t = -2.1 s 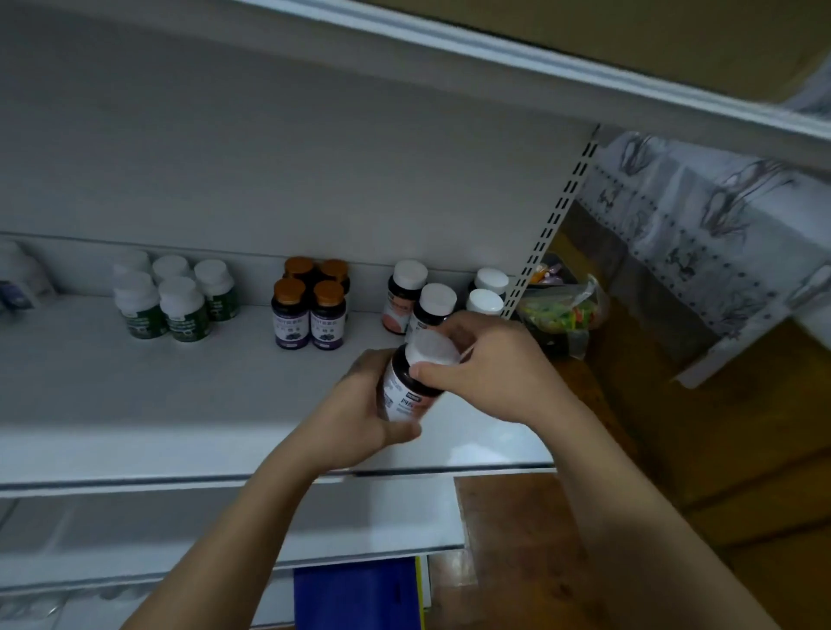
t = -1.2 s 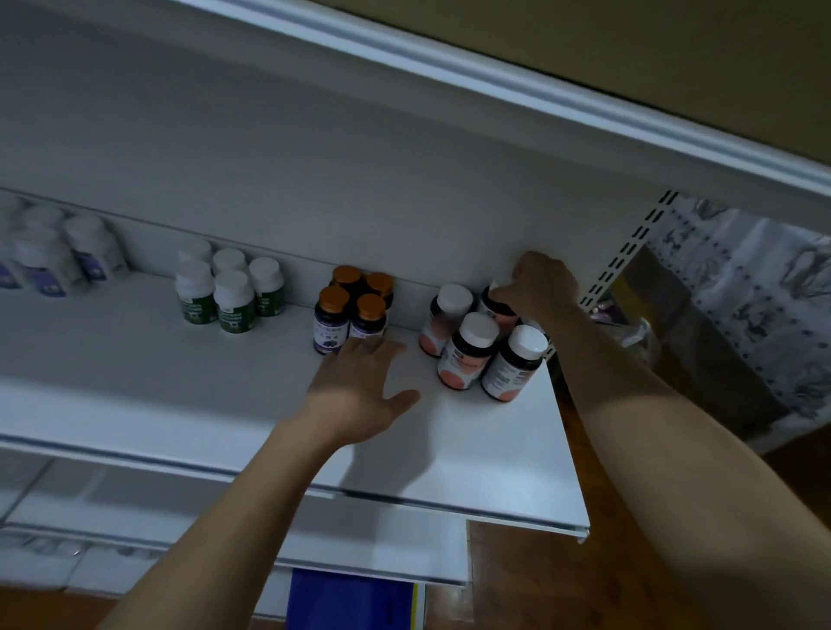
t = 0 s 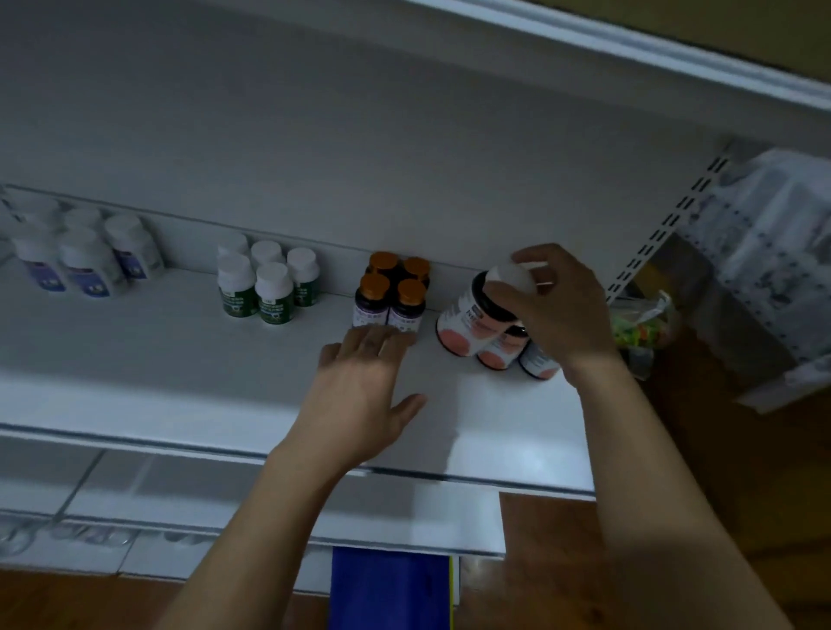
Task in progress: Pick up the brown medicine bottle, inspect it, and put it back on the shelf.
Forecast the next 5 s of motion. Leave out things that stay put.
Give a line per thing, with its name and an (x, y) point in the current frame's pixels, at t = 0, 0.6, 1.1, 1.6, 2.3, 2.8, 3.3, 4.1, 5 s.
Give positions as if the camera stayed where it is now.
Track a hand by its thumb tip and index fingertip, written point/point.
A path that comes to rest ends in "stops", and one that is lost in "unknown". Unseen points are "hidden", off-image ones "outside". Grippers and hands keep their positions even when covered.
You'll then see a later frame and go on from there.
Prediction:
brown medicine bottle with white cap and pink label: (480, 312) (537, 492) (517, 464) (521, 467) (521, 470) (518, 453) (507, 431) (513, 447) (507, 431)
left hand: (420, 404)/(405, 338) (535, 609)/(552, 378) (535, 572)/(519, 369) (546, 575)/(519, 367) (547, 572)/(511, 364) (553, 550)/(513, 368) (523, 512)/(495, 394) (530, 518)/(522, 420) (539, 513)/(500, 407)
right hand: (490, 280)/(510, 255) (551, 401)/(522, 410) (537, 464)/(494, 432) (548, 481)/(495, 431) (543, 478)/(496, 435) (513, 485)/(505, 423) (526, 456)/(517, 409) (532, 458)/(521, 416) (533, 447)/(514, 416)

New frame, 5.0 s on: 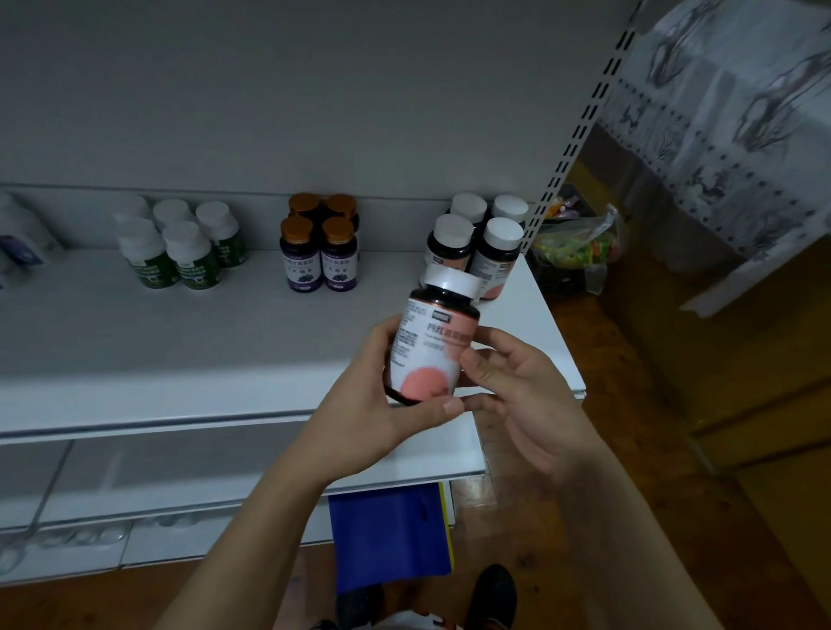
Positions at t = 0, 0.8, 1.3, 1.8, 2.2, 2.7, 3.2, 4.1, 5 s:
brown medicine bottle with white cap and pink label: (432, 339) (424, 334) (422, 335) (426, 340) (421, 333) (418, 344) (420, 340) (406, 204) (410, 236)
left hand: (469, 408)/(428, 320) (455, 390)/(408, 302) (453, 389)/(398, 310) (422, 380)/(424, 338) (455, 386)/(407, 312) (436, 393)/(404, 313) (445, 388)/(406, 318) (380, 277)/(343, 217) (354, 284)/(330, 236)
right hand: (462, 351)/(447, 328) (459, 350)/(449, 324) (452, 357)/(444, 331) (456, 346)/(450, 321) (455, 343)/(437, 329) (448, 373)/(449, 319) (450, 300)/(445, 280) (398, 170)/(426, 158) (408, 210)/(433, 189)

